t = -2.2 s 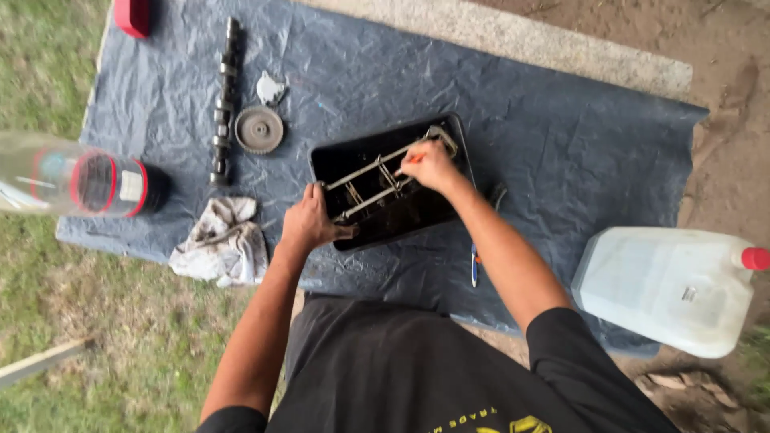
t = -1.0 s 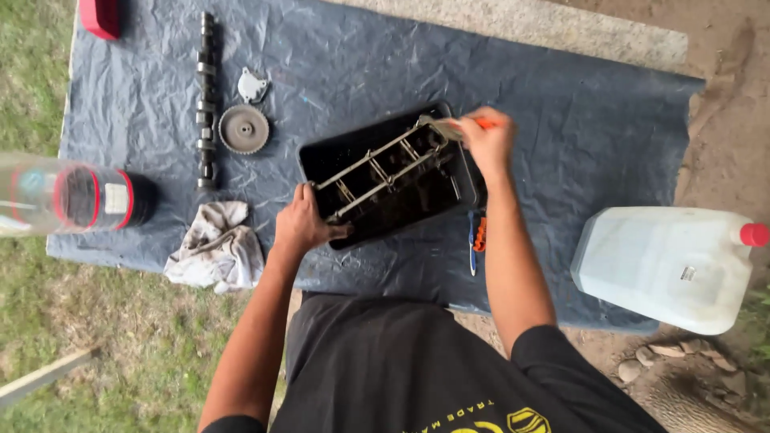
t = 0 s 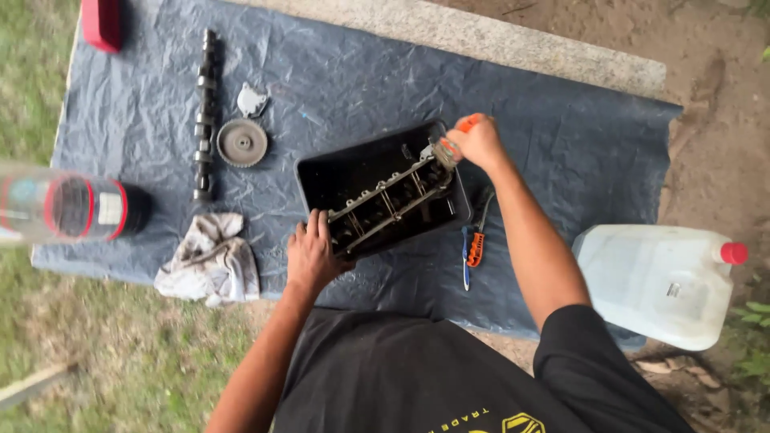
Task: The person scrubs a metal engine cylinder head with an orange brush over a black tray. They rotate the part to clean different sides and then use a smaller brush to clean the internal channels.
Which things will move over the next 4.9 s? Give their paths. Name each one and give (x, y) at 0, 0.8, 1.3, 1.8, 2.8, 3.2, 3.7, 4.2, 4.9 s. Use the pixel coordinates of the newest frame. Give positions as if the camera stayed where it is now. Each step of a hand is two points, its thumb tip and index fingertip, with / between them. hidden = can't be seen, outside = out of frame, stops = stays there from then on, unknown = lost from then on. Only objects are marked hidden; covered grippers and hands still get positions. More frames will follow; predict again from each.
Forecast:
orange-handled paintbrush: (456, 137) (463, 143) (465, 148) (460, 150) (474, 170) (476, 184) (473, 205) (495, 205) (464, 212)
left hand: (351, 269)/(324, 213) (351, 269)/(323, 213) (352, 268)/(325, 213) (354, 266)/(324, 213) (354, 263)/(321, 211) (350, 260)/(318, 209) (340, 269)/(300, 222) stops
right hand: (450, 137)/(451, 138) (456, 139)/(458, 141) (460, 147)/(464, 145) (448, 145)/(449, 147) (466, 163)/(464, 166) (475, 174)/(474, 177) (496, 210)/(492, 210) (508, 220)/(506, 224) (482, 216)/(479, 213)

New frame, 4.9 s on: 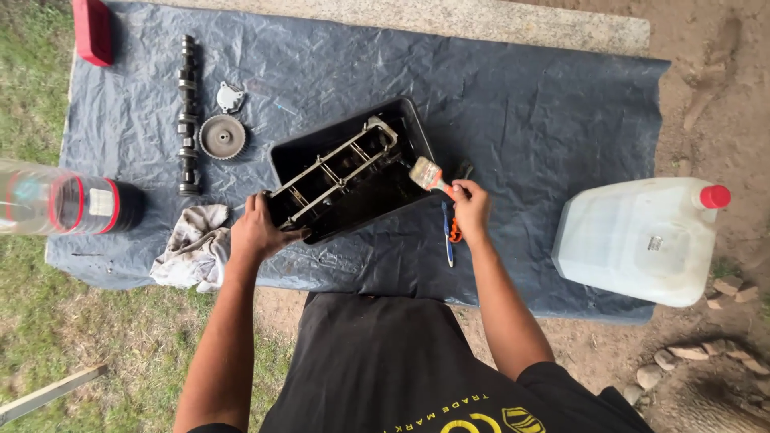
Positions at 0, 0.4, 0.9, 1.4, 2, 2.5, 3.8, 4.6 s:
orange-handled paintbrush: (438, 183) (468, 174) (470, 191) stops
small dark wire brush: hidden hidden (407, 163) (397, 167) hidden hidden (380, 192) (385, 167)
left hand: (308, 236)/(266, 195) (308, 235)/(265, 196) (307, 236)/(266, 197) (302, 227)/(262, 193) (302, 227)/(265, 192) (300, 227)/(263, 191) (300, 228)/(256, 176) (298, 230)/(276, 181)
right hand: (455, 185)/(453, 182) (480, 185)/(479, 183) (410, 164)/(410, 160) (405, 179)/(407, 175) (409, 168)/(408, 166) (404, 169)/(405, 169) (391, 190)/(387, 187) (391, 176)/(389, 170)

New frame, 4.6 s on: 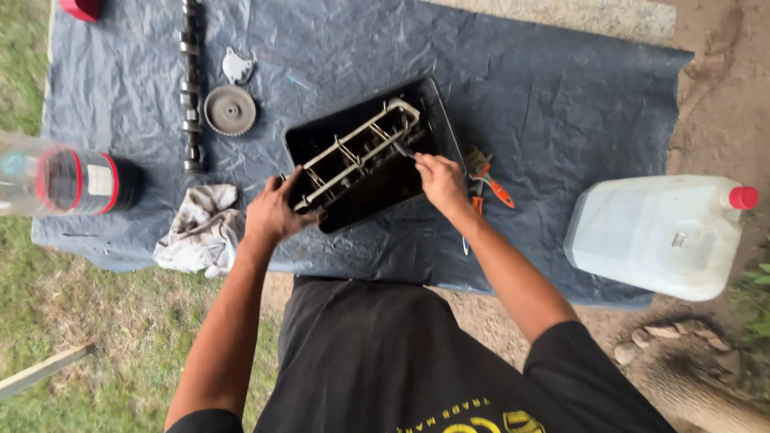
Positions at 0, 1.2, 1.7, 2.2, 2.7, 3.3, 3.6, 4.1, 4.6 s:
metal engine cylinder head: (356, 156) (369, 154) (372, 154) stops
small dark wire brush: (410, 154) (429, 145) (428, 149) (415, 158) (419, 157) (402, 163) (396, 166) (427, 134) (394, 163)
left hand: (325, 219)/(300, 166) (342, 220)/(313, 164) (342, 222)/(314, 164) (343, 219)/(315, 164) (342, 217)/(316, 165) (342, 213)/(315, 163) stops
right hand: (417, 163)/(414, 156) (434, 153)/(432, 157) (434, 157)/(432, 164) (418, 171)/(415, 167) (426, 162)/(424, 166) (411, 173)/(409, 173) (403, 177)/(399, 175) (432, 147)/(430, 142) (400, 170)/(400, 175)

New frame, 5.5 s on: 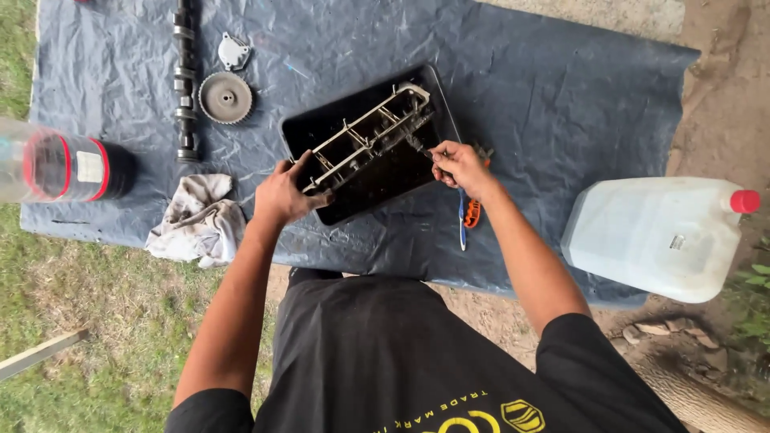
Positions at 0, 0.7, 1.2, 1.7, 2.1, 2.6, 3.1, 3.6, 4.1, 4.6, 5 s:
small dark wire brush: (425, 150) (411, 161) (404, 155) (396, 161) (387, 163) (373, 182) (372, 185) (420, 169) (389, 155) (419, 139) (408, 142)
right hand: (433, 157)/(430, 155) (413, 160)/(411, 161) (405, 158)/(406, 157) (399, 166)/(398, 168) (392, 167)/(392, 168) (379, 185)/(378, 183) (379, 184)/(379, 182) (431, 173)/(424, 170) (394, 164)/(395, 163) (421, 152)/(423, 158) (419, 151)/(417, 153)

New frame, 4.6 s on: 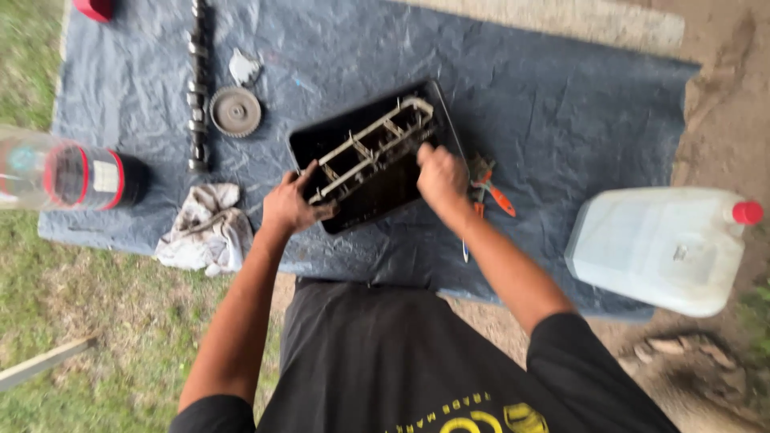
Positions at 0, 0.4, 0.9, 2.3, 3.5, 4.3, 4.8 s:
small dark wire brush: (421, 146) (410, 148) (410, 151) (423, 140) (416, 149) (418, 145) (394, 160)
right hand: (423, 158)/(425, 164) (421, 158)/(420, 159) (418, 163)/(417, 165) (428, 151)/(426, 152) (430, 160)/(424, 156) (423, 149)/(422, 151) (400, 164)/(401, 163)

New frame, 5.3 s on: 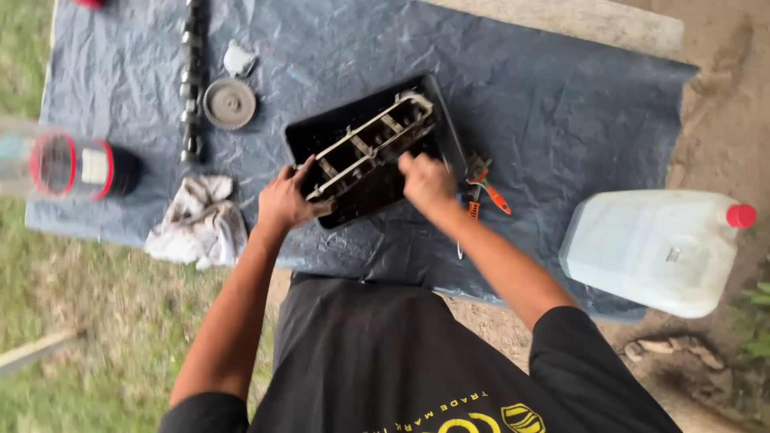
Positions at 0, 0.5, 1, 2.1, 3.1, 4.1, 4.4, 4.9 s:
small dark wire brush: (398, 159) (395, 161) (427, 136) (369, 195) (350, 190) (395, 157) (404, 146) (419, 131)
right hand: (409, 171)/(404, 165) (410, 170)/(401, 168) (434, 148)/(432, 149) (376, 198)/(373, 197) (360, 197)/(355, 191) (400, 163)/(405, 167) (410, 152)/(417, 158) (427, 137)/(428, 140)

